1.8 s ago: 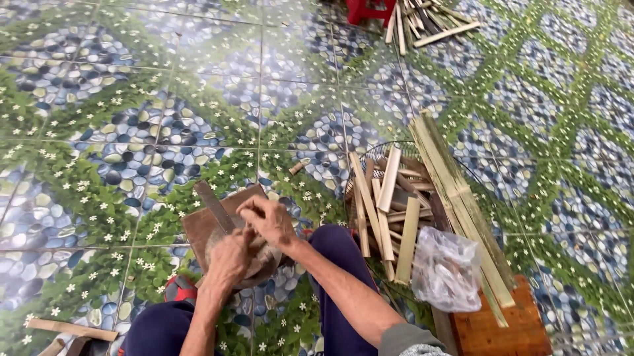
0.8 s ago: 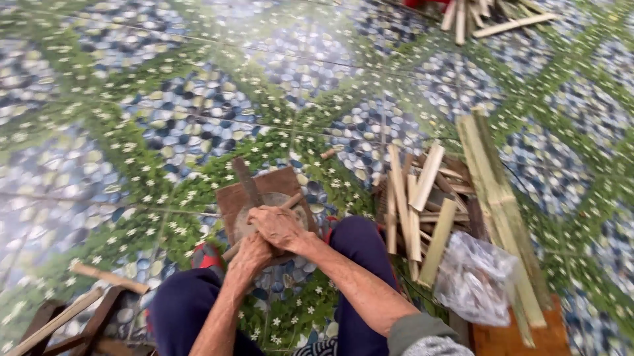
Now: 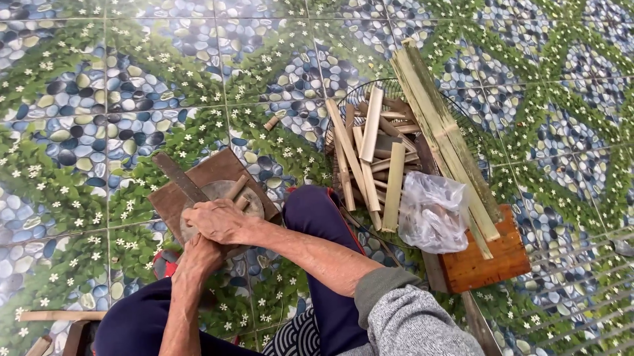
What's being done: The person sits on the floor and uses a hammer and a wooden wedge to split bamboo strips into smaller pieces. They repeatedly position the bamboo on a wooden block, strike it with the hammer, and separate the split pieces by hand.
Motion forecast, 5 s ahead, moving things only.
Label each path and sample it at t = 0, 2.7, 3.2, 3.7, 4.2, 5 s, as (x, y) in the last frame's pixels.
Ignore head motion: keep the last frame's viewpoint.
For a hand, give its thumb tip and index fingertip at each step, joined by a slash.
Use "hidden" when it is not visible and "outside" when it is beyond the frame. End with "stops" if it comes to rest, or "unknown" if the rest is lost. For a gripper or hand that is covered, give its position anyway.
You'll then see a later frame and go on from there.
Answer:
hammer with dark brown handle: (183, 182) (183, 182) (183, 182) (183, 182) (196, 192) (194, 191)
left hand: (228, 246)/(219, 244) (234, 204)/(240, 204) (150, 185)/(154, 175) (125, 204)/(124, 194) stops

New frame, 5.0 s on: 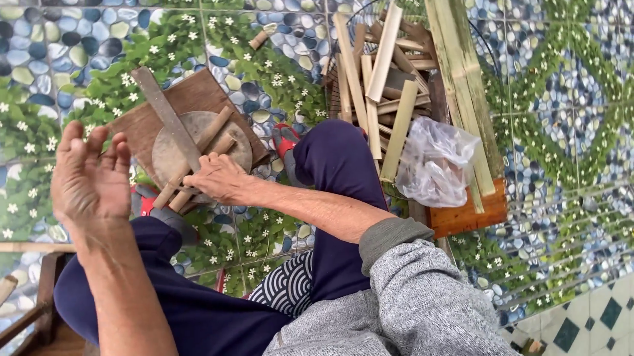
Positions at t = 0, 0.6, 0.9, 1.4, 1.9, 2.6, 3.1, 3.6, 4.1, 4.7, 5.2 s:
hammer with dark brown handle: (170, 124) (235, 40) (352, 19) (376, 54) stops
pair of short wooden sticks: (206, 150) (206, 150) (206, 150) (206, 150) (206, 150) (196, 154) (213, 98) (394, 107) stops
long green bamboo strip: (454, 99) (454, 99) (454, 99) (454, 99) (454, 99) (454, 99) (454, 99) (454, 99) (454, 99) (477, 71) outside
left hand: (79, 138)/(77, 127) (75, 133)/(71, 123) (87, 130)/(83, 117) (86, 140)/(81, 126) (70, 143)/(69, 126) (83, 138)/(79, 121) (95, 131)/(84, 115) (93, 135)/(87, 117) (101, 133)/(96, 116) (111, 133)/(103, 120) (107, 123)/(111, 108)
right hand: (206, 179)/(193, 181) (211, 96)/(208, 83) (316, 49)/(316, 31) (346, 75)/(338, 73) (245, 104)/(234, 94) (224, 171)/(220, 157) (197, 113)/(195, 105) (397, 119)/(407, 100) (469, 183)/(476, 172) (501, 166)/(506, 173) (283, 116)/(279, 111)

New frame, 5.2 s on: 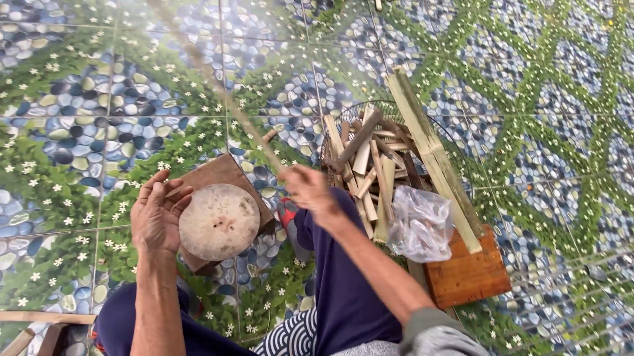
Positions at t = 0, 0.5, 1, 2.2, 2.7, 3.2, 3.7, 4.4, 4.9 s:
long green bamboo strip: (228, 99) (107, 138) (157, 144) (127, 184) (127, 188) (127, 174) (259, 117) (349, 95) (347, 101)
left hand: (158, 183)/(162, 173) (163, 174)/(157, 164) (172, 180)/(174, 175) (155, 195)/(146, 195) (155, 198)/(147, 198) (159, 190)/(149, 182) (155, 194)/(155, 185) (166, 192)/(167, 184) (167, 191)/(167, 182)
right hand: (284, 175)/(282, 173) (209, 223)/(219, 226) (198, 248)/(207, 244) (196, 243)/(209, 251) (197, 249)/(203, 236) (196, 237)/(203, 239) (256, 154)/(255, 159) (330, 118)/(328, 113) (332, 119)/(327, 112)

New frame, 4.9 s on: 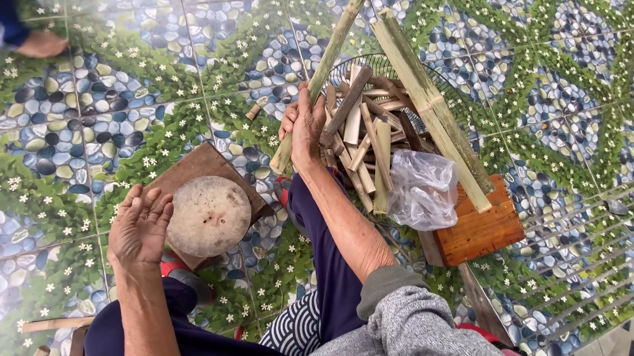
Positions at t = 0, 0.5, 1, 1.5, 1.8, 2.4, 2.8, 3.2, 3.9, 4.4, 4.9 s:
long green bamboo strip: (325, 64) (312, 65) (312, 73) (326, 73) (334, 75) (269, 73) (193, 99) (139, 159) (121, 179) (82, 211) (107, 196)
left hand: (139, 199)/(140, 189) (139, 200)/(141, 190) (138, 205)/(137, 192) (135, 205)/(136, 194) (137, 204)/(138, 193) (152, 199)/(153, 188) (171, 186)/(175, 175) (175, 182)/(186, 176) (166, 192)/(181, 183) (95, 207)/(93, 191) (127, 193)/(128, 186)
right hand: (306, 92)/(300, 84) (294, 95)/(288, 92) (299, 92)/(294, 89) (312, 93)/(300, 89) (320, 94)/(308, 89) (257, 118)/(249, 120) (204, 151)/(203, 159) (173, 201)/(180, 210) (163, 215)/(170, 223) (171, 251)/(169, 255) (175, 263)/(175, 258)

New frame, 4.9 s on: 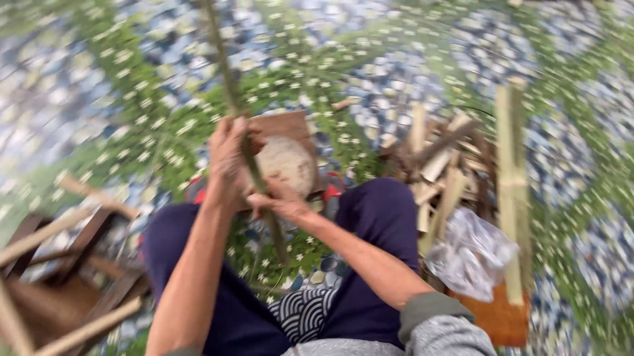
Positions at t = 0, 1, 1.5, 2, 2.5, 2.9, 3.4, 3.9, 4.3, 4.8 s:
long green bamboo strip: (238, 114) (229, 123) (229, 119) (229, 122) (373, 132) (471, 209) (452, 190) stops
left hand: (243, 119)/(244, 114) (239, 131)/(239, 128) (244, 133)/(248, 130) (243, 132)/(247, 129) (236, 126)/(240, 118) (235, 123)/(239, 117) (237, 125)/(241, 118) (240, 132)/(241, 125) (279, 142)/(268, 137) (283, 148)/(282, 141)
right hand: (247, 198)/(246, 193) (250, 198)/(251, 198) (250, 202)/(251, 206) (250, 203)/(251, 208) (365, 142)/(364, 144) (459, 230)/(461, 235) (439, 215)/(448, 202) (291, 143)/(288, 136) (266, 159)/(260, 146) (266, 155)/(260, 145)

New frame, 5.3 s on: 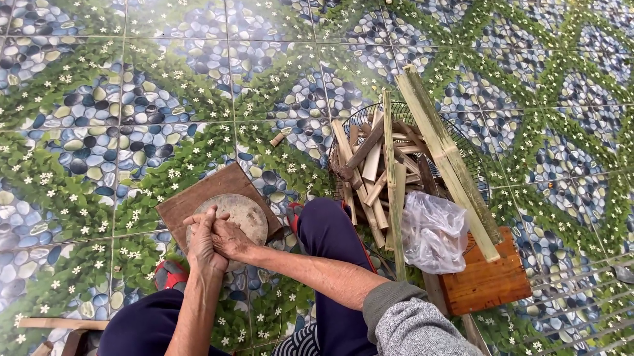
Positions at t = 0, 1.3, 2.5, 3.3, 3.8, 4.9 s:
right hand: (195, 224)/(190, 216) (197, 223)/(193, 214) (201, 218)/(197, 208) stops

